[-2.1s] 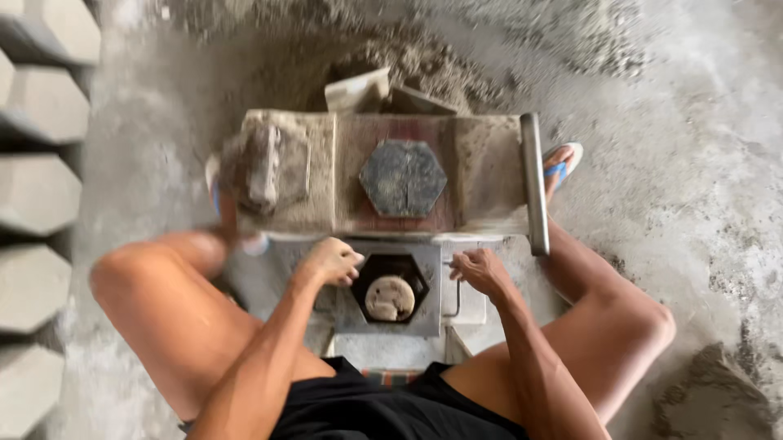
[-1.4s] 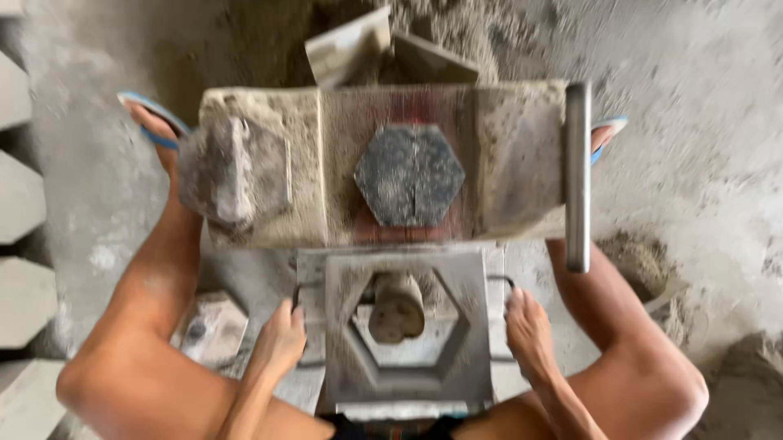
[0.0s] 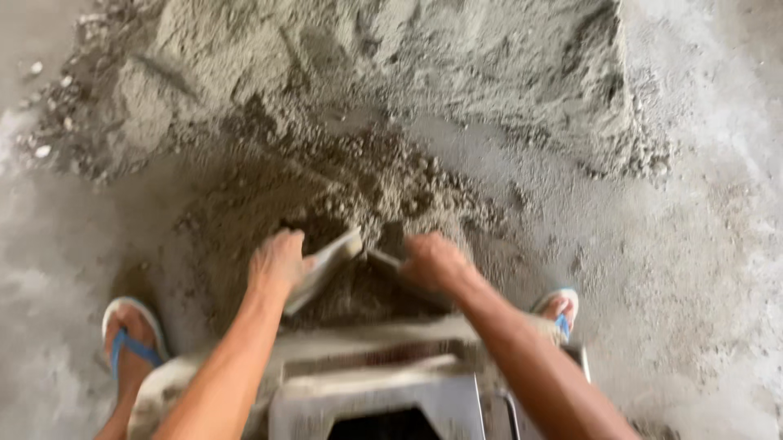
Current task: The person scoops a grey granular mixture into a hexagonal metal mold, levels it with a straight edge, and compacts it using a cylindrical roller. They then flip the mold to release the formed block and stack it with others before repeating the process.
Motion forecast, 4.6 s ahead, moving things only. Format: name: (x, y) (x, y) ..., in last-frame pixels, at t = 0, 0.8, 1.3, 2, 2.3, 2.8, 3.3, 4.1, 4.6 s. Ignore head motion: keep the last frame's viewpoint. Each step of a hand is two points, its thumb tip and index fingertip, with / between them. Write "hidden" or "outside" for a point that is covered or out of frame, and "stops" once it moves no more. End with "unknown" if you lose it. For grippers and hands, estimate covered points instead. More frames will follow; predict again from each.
pale double-edged scraper plate: (323, 269) (340, 180) (292, 255) (312, 252) (295, 277) (324, 387) (319, 409) outside outside
dark metal scraper plate: (404, 274) (406, 168) (411, 243) (424, 244) (468, 239) (469, 431) (366, 438) outside outside
left hand: (317, 261)/(302, 242) (323, 199)/(321, 207) (285, 280)/(280, 293) (312, 296)/(312, 294) (292, 329)/(295, 304) outside/(298, 420) outside outside outside
right hand: (411, 275)/(414, 267) (413, 174)/(412, 171) (416, 249)/(424, 263) (423, 268)/(417, 271) (458, 260)/(458, 260) outside outside/(376, 439) outside outside

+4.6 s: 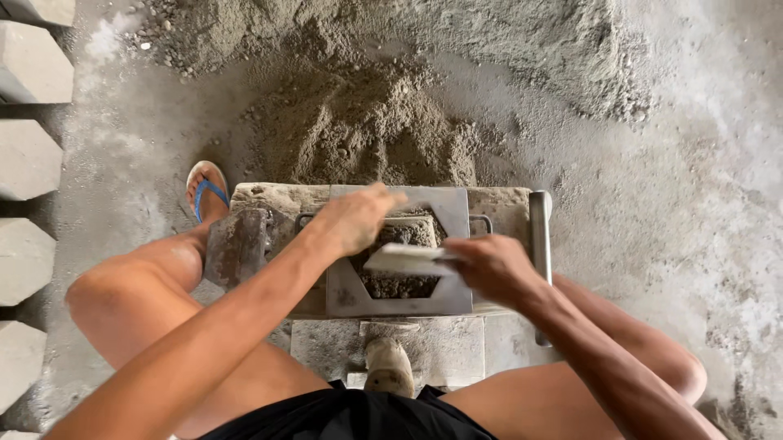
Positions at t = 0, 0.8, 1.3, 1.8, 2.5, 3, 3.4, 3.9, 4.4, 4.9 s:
pale double-edged scraper plate: (389, 202) (370, 192) (393, 170) (401, 101) (376, 154) stops
dark metal scraper plate: (410, 260) (440, 271) (511, 239) (447, 127) (429, 153) stops
light wooden hexagonal tamper: hidden hidden hidden hidden (235, 317) (216, 352) (206, 371) (197, 389) (58, 352) (359, 240)
left hand: (377, 218)/(410, 205) (355, 233)/(355, 216) (363, 193)/(390, 171) (381, 122)/(388, 116) (319, 181)/(309, 196) (312, 213)/(314, 220) (180, 190)/(189, 200) (208, 375)/(192, 363) (58, 344)/(44, 316) (409, 238)/(384, 194)
right hand: (449, 268)/(447, 258) (475, 288)/(458, 283) (522, 258)/(524, 267) (460, 126)/(461, 128) (497, 217)/(497, 207) (480, 234)/(484, 216) (397, 178)/(407, 184) (125, 371)/(145, 374) (66, 264)/(98, 298) (442, 213)/(458, 183)

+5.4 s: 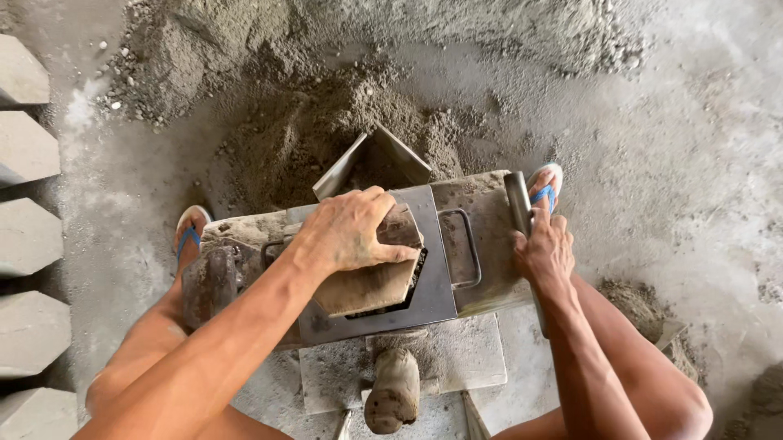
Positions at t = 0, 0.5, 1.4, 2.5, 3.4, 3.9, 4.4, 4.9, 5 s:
light wooden hexagonal tamper: (367, 259) (374, 254) (359, 264) (356, 267) (367, 270) (1, 395) outside outside outside
steel cylindrical rod: (527, 244) (532, 252) (430, 264) (431, 333) (457, 275) (463, 260) stops
left hand: (411, 257)/(382, 221) (430, 271)/(398, 235) (344, 279)/(329, 249) (339, 280)/(330, 252) (388, 281)/(372, 243) (101, 346)/(46, 311) outside/(178, 432) (154, 315)/(111, 282) (272, 315)/(235, 279)
right hand: (514, 237)/(531, 217) (529, 229)/(529, 221) (382, 312)/(387, 280) (406, 299)/(401, 315) (453, 285)/(437, 249) (118, 323)/(90, 288) outside/(170, 439) (225, 333)/(217, 300) (374, 291)/(395, 259)

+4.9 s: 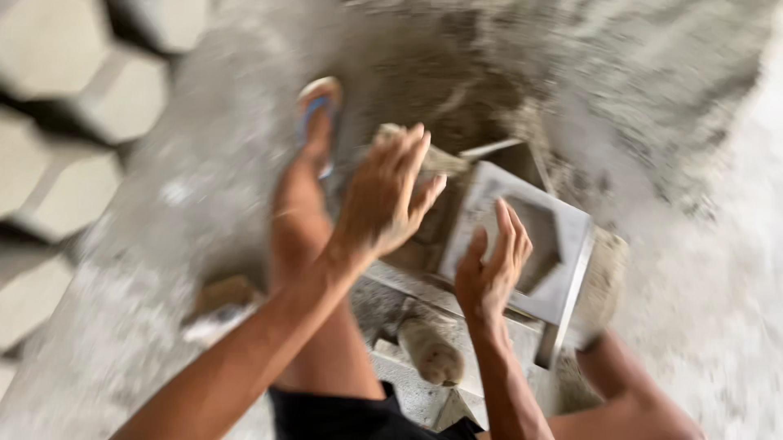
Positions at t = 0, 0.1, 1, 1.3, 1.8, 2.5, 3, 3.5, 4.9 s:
long rectangular metal straight edge: hidden hidden outside outside outside outside (782, 364) (698, 219) (616, 202)
left hand: (445, 181)/(428, 134) (492, 238)/(477, 193) (774, 434)/(756, 415) outside outside outside (636, 247)/(636, 229) (512, 204)/(526, 187) (515, 206)/(517, 179)
right hand: (484, 229)/(499, 202) (548, 268)/(576, 254) outside outside (546, 428)/(542, 434) outside (651, 344)/(671, 341) (648, 238)/(654, 211) (575, 224)/(584, 214)

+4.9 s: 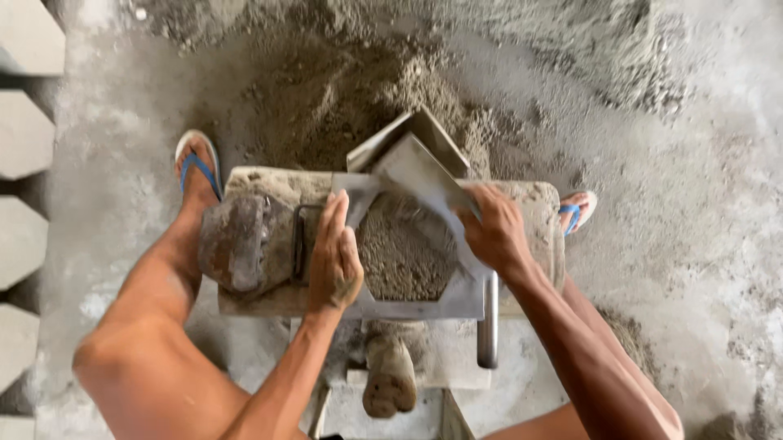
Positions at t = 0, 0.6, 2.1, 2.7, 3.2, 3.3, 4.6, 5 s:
dark hexagonal press plate with handle: (247, 243) (247, 243) (247, 243) (247, 243) (258, 244) (257, 245) (409, 249) (418, 249)
steel cylindrical rod: (488, 293) (488, 293) (488, 293) (488, 293) (488, 293) (488, 293) (498, 278) (528, 298)
long rectangular metal straight edge: (434, 196) (353, 271) (749, 414) (709, 419) stops
left hand: (346, 232)/(347, 197) (250, 248)/(256, 205) (729, 391)/(726, 374) (514, 257)/(513, 248) (273, 227)/(237, 224) (273, 228)/(240, 226) (453, 268)/(448, 242) (465, 267)/(454, 202)
right hand: (452, 210)/(459, 195) (364, 273)/(378, 257) (762, 416)/(769, 410) (529, 260)/(535, 284) (325, 259)/(319, 244) (335, 259)/(328, 246) (524, 280)/(520, 269) (536, 282)/(533, 266)

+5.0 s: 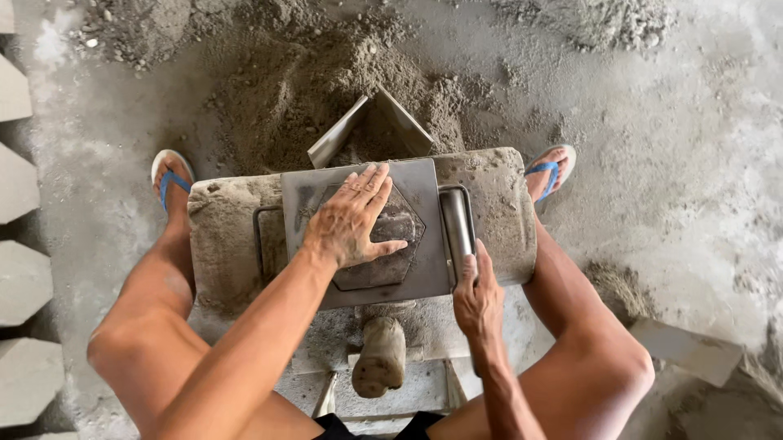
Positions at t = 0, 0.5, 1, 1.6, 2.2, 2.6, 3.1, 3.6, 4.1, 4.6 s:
dark hexagonal press plate with handle: (371, 235) (341, 258) (335, 253) (333, 257) (347, 256) (355, 253) (339, 264) (344, 262) (356, 251) (351, 256)
steel cylindrical rod: (465, 269) (366, 303) (359, 291) (360, 274) (376, 301) (385, 279) (403, 238) (373, 299) (388, 282) (377, 311)
left hand: (402, 247)/(386, 184) (354, 306)/(312, 218) (355, 306)/(308, 218) (355, 299)/(308, 216) (359, 303)/(312, 218) (359, 299)/(315, 218) (351, 287)/(300, 211) (351, 290)/(305, 211) (352, 290)/(308, 213) (355, 305)/(309, 215)
right hand: (465, 253)/(470, 237) (348, 262)/(360, 275) (334, 271)/(347, 300) (344, 231)/(339, 272) (356, 269)/(367, 286) (363, 267)/(375, 291) (359, 274)/(382, 268) (354, 283)/(362, 299) (369, 284)/(379, 305) (355, 291)/(369, 312)

